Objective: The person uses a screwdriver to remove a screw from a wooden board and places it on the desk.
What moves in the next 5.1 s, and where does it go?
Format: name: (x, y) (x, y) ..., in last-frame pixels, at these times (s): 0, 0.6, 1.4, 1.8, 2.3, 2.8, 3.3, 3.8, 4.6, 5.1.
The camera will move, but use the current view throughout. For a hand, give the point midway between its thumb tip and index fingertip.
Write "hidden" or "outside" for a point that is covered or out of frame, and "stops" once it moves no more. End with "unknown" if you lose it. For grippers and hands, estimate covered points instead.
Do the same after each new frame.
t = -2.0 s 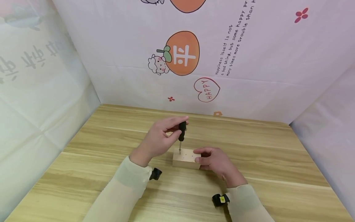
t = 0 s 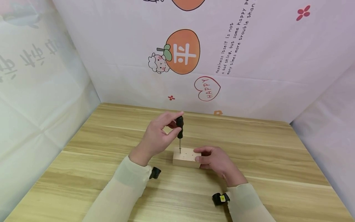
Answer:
black-handled screwdriver: (180, 133) (179, 132) (180, 132) (180, 133) (180, 133) (181, 133) (181, 134) (180, 132) (179, 131) (168, 127)
small metal screw: (180, 150) (180, 150) (180, 151) (180, 151) (180, 151) (181, 151) (181, 151) (180, 150) (165, 147) (156, 146)
left hand: (185, 121) (186, 121) (185, 121) (186, 122) (186, 123) (187, 123) (188, 124) (188, 121) (185, 117) (172, 108)

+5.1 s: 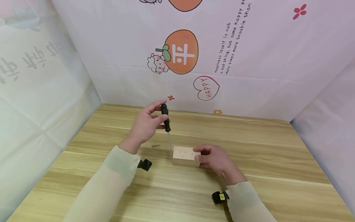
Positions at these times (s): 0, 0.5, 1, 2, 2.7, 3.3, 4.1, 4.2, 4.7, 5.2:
black-handled screwdriver: (167, 126) (151, 132) (142, 145) (141, 158) stops
small wooden block: (187, 156) (187, 156) (187, 156) (187, 156) (189, 149) stops
left hand: (171, 108) (156, 113) (150, 125) (149, 140) (150, 142) (149, 143) (159, 137) (161, 138) (164, 141) (163, 144)
right hand: (197, 154) (198, 154) (198, 154) (198, 154) (199, 147) stops

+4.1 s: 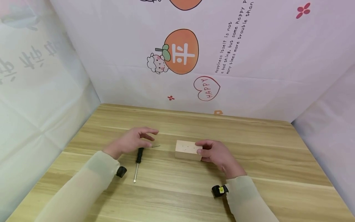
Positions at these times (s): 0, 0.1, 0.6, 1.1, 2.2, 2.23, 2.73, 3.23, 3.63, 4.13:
small metal screw: (156, 146) (156, 146) (157, 147) (158, 148) (162, 148) (162, 148) (175, 165) (182, 174) hidden hidden
left hand: (159, 138) (160, 139) (163, 142) (162, 145) (166, 148) (167, 149) (179, 166) (187, 176) stops

